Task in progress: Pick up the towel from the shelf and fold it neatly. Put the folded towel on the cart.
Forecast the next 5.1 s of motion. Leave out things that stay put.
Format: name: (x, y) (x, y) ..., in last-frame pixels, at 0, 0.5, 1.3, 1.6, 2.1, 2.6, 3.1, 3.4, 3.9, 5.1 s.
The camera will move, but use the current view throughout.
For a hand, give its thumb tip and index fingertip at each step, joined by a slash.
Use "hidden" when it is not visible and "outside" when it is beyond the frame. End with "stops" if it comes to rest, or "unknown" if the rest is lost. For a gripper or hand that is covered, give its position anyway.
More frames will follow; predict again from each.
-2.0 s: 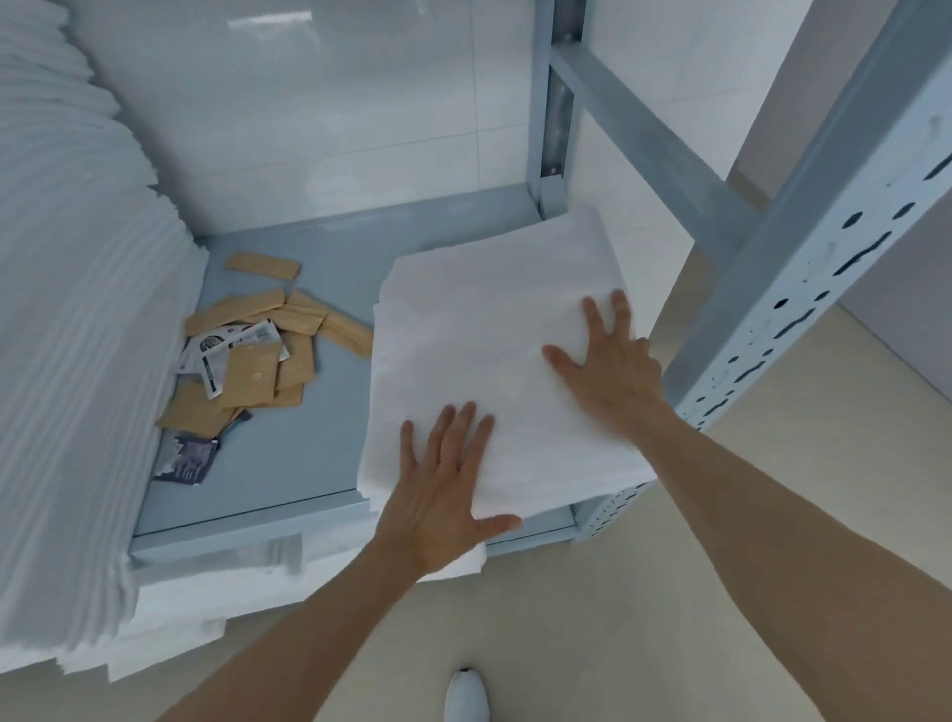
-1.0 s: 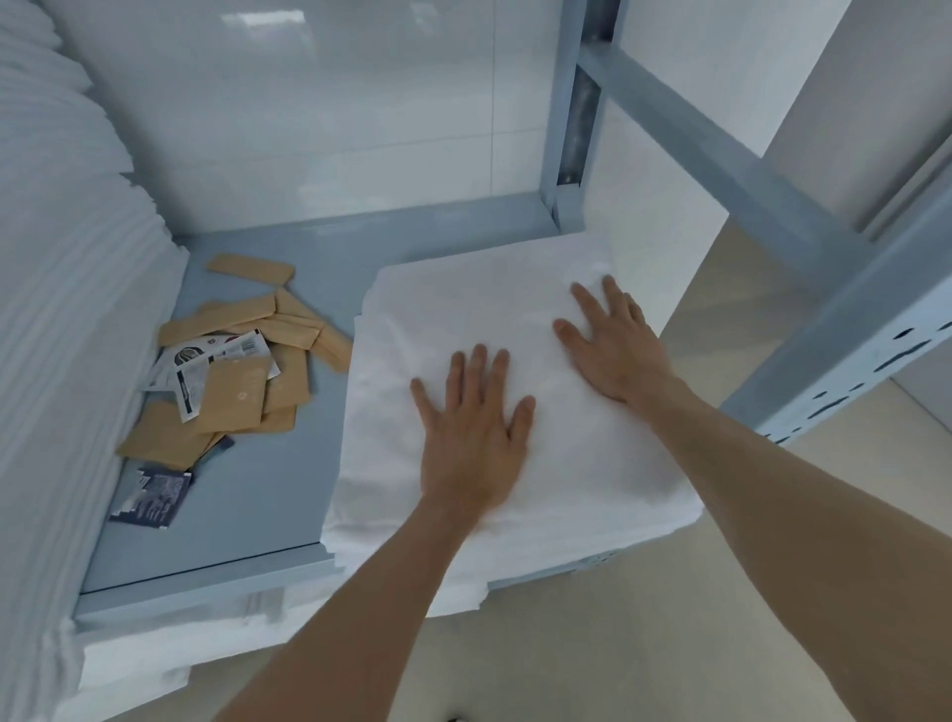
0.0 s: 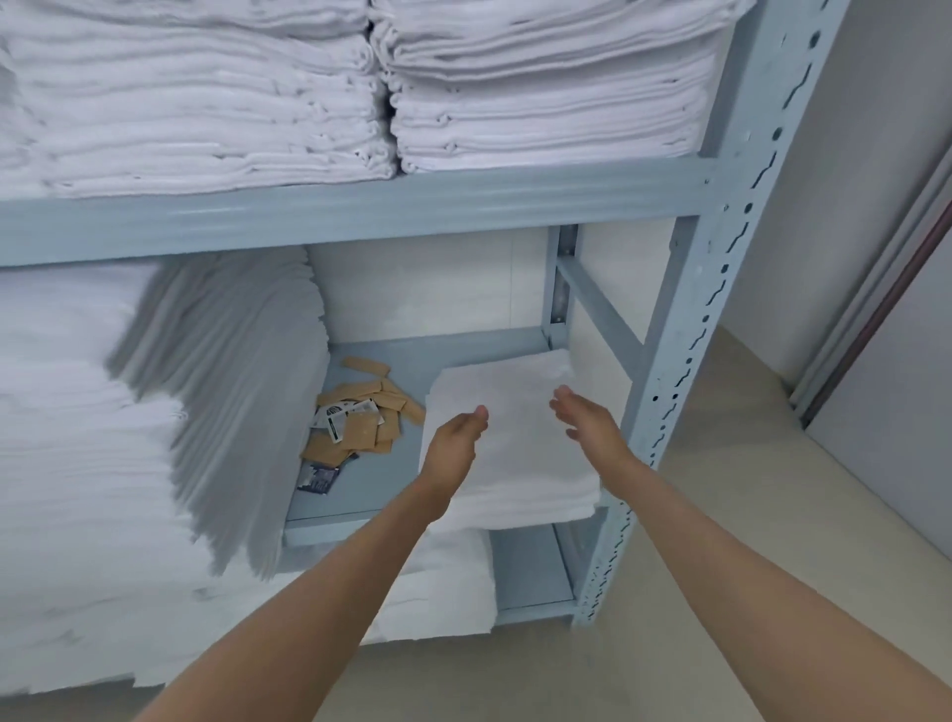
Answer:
folded white towel stack: (510, 439) (510, 439) (510, 439) (510, 439) (505, 436) (511, 461) (511, 469) (511, 465) (510, 489) (537, 552)
left hand: (485, 407)/(493, 421) (385, 418)/(409, 413) (462, 456)/(469, 456) (489, 480)/(480, 504) (450, 475)/(454, 504) (441, 500)/(454, 513) (420, 492)/(451, 519) (442, 473)/(454, 498) (454, 493)/(454, 519) (481, 522)/(464, 518)
right hand: (556, 392)/(552, 397) (567, 405)/(546, 410) (579, 450)/(577, 458) (550, 476)/(561, 493) (557, 463)/(552, 490) (564, 488)/(571, 516) (597, 481)/(601, 507) (578, 449)/(583, 481) (575, 480)/(568, 501) (604, 527)/(607, 554)

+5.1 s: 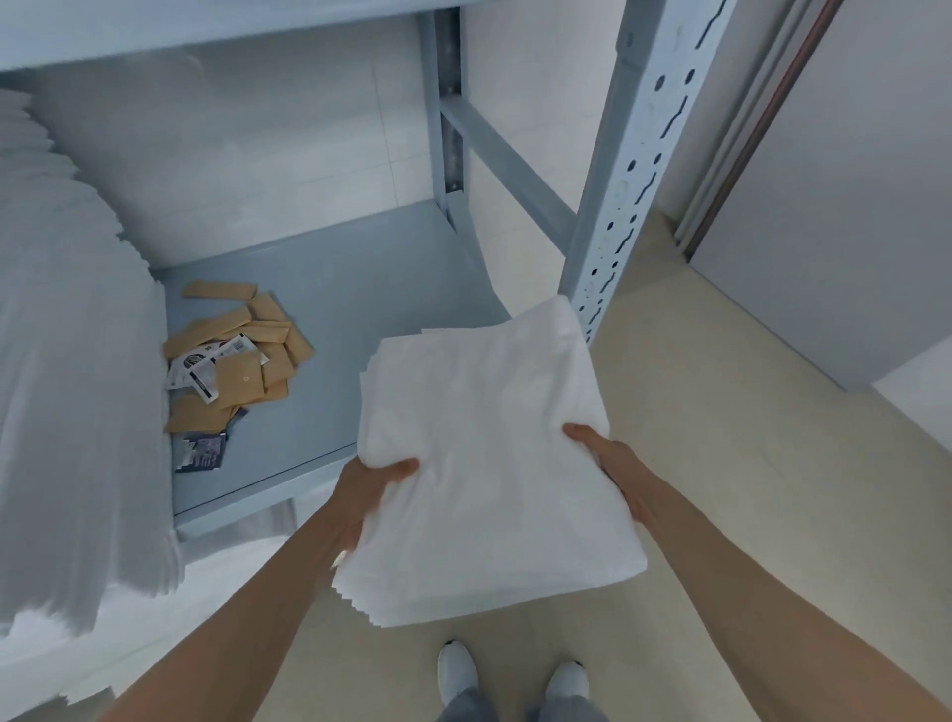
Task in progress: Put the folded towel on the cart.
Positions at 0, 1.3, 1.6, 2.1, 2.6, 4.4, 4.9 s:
folded white towel stack: (488, 469) (946, 361) (950, 225) (884, 116) (793, 43) outside outside
left hand: (422, 465)/(399, 458) (903, 314)/(867, 316) (914, 175)/(868, 189) (864, 73)/(840, 90) (774, 2)/(761, 22) outside outside
right hand: (559, 431)/(562, 452) outside outside outside outside/(842, 21) outside outside

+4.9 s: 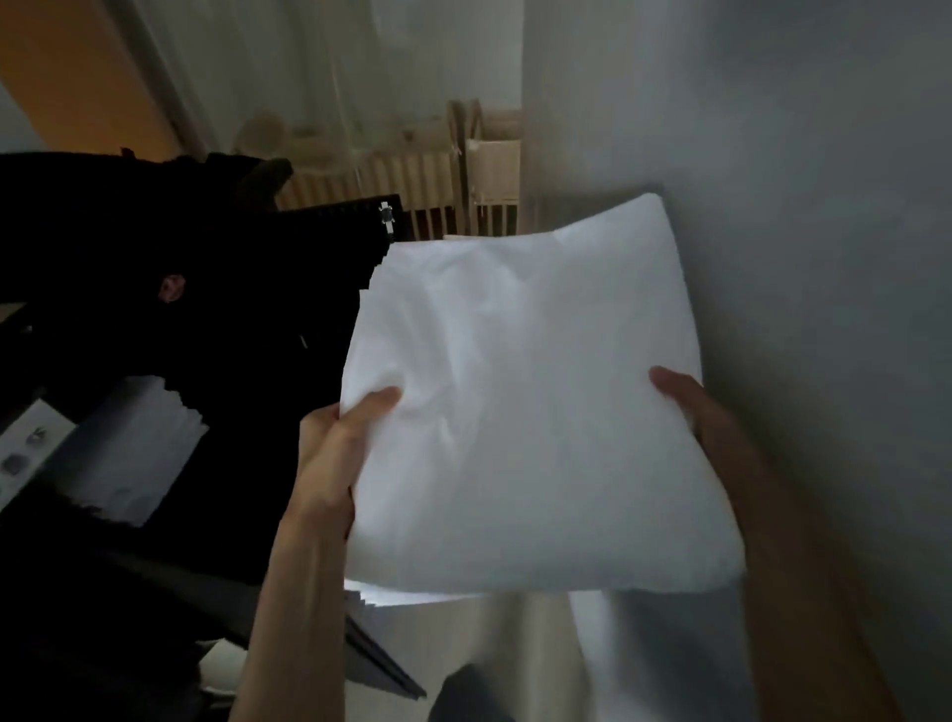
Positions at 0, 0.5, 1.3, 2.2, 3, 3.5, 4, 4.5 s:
folded white towel stack: (535, 409) (456, 306) (337, 287) (330, 368) (311, 434) (294, 472) (278, 485) (272, 494)
left hand: (401, 398)/(401, 399) (385, 306)/(382, 316) (289, 350)/(294, 366) (300, 437)/(304, 450) (293, 494)/(299, 503) (269, 530)/(269, 540) (217, 538)/(213, 551) (215, 555)/(197, 570)
right hand: (660, 378)/(633, 391) (528, 280)/(529, 306) (367, 290)/(365, 308) (340, 360)/(352, 378) (317, 415)/(332, 430) (295, 455)/(295, 463) (247, 463)/(244, 473) (245, 473)/(238, 474)

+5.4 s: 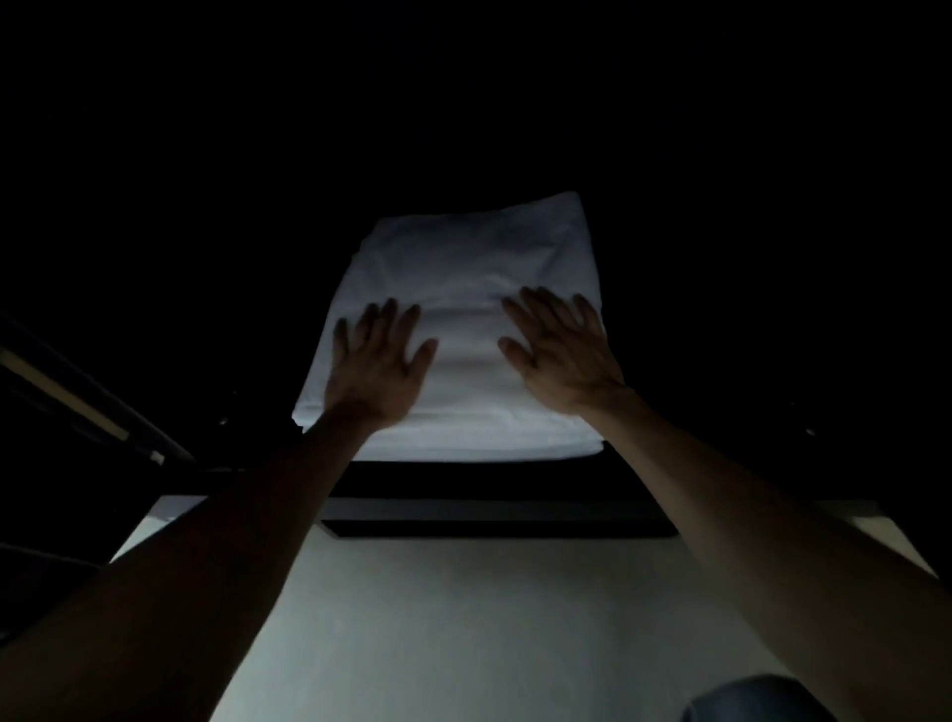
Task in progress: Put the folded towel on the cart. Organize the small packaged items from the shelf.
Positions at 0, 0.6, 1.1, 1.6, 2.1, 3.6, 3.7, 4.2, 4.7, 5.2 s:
left hand: (426, 346)/(411, 304) (381, 352)/(359, 342) unknown
right hand: (507, 342)/(512, 299) (505, 353)/(531, 321) unknown

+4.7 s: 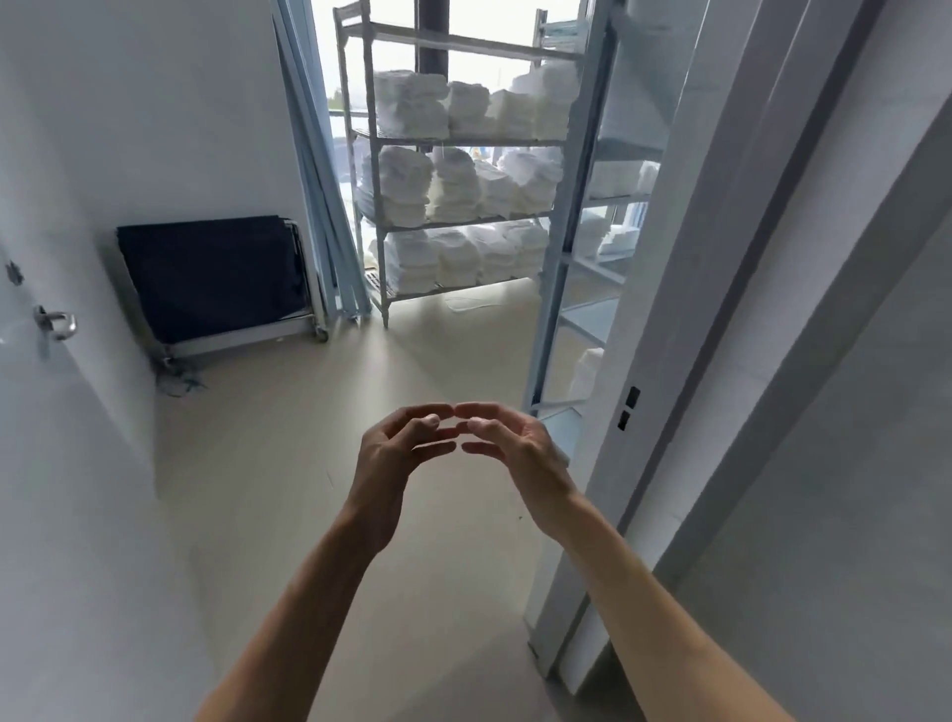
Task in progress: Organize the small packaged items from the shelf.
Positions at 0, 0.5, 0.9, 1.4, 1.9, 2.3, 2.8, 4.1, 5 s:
left hand: (429, 420)/(450, 411) (447, 297)/(456, 300) (433, 242)/(439, 244) (424, 222)/(430, 223) (417, 210)/(423, 208) (453, 186)/(458, 185) (517, 188)/(521, 187) (625, 213)/(623, 214) (624, 262)/(622, 262)
right hand: (472, 420)/(453, 412) (472, 303)/(461, 300) (458, 246)/(447, 245) (456, 224)/(445, 223) (454, 206)/(446, 204) (478, 184)/(471, 180) (532, 192)/(527, 188) (627, 215)/(629, 218) (621, 267)/(624, 272)

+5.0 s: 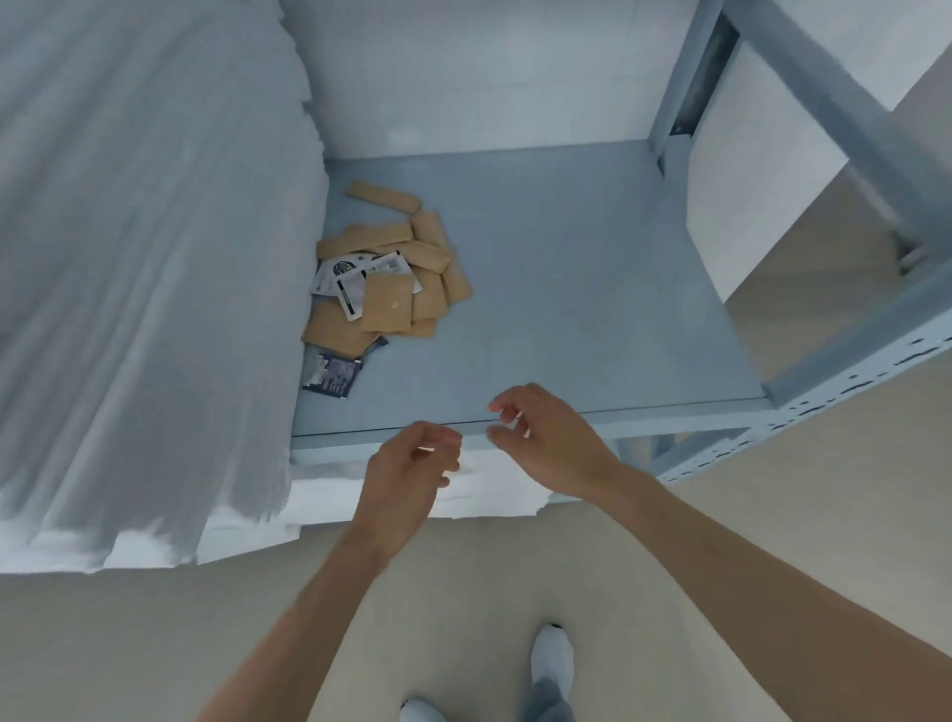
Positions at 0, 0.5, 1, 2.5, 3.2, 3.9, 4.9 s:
grey and purple foil sachet: (330, 374) (329, 372) (367, 388) (484, 380) (491, 379) (496, 372) (502, 372)
grey and purple foil sachet: (375, 345) (375, 345) (375, 345) (374, 353) (457, 371) (465, 382) (481, 376)
left hand: (443, 450)/(460, 445) (367, 408)/(354, 388) (369, 393)/(362, 385) (388, 378)/(381, 361) (435, 337)/(445, 359) (465, 396)/(457, 349) (477, 392)/(484, 362)
right hand: (489, 426)/(489, 411) (461, 421)/(453, 392) (463, 410)/(456, 390) (503, 366)/(507, 365) (510, 365)/(508, 359) (497, 364)/(502, 357) (500, 365)/(500, 354)

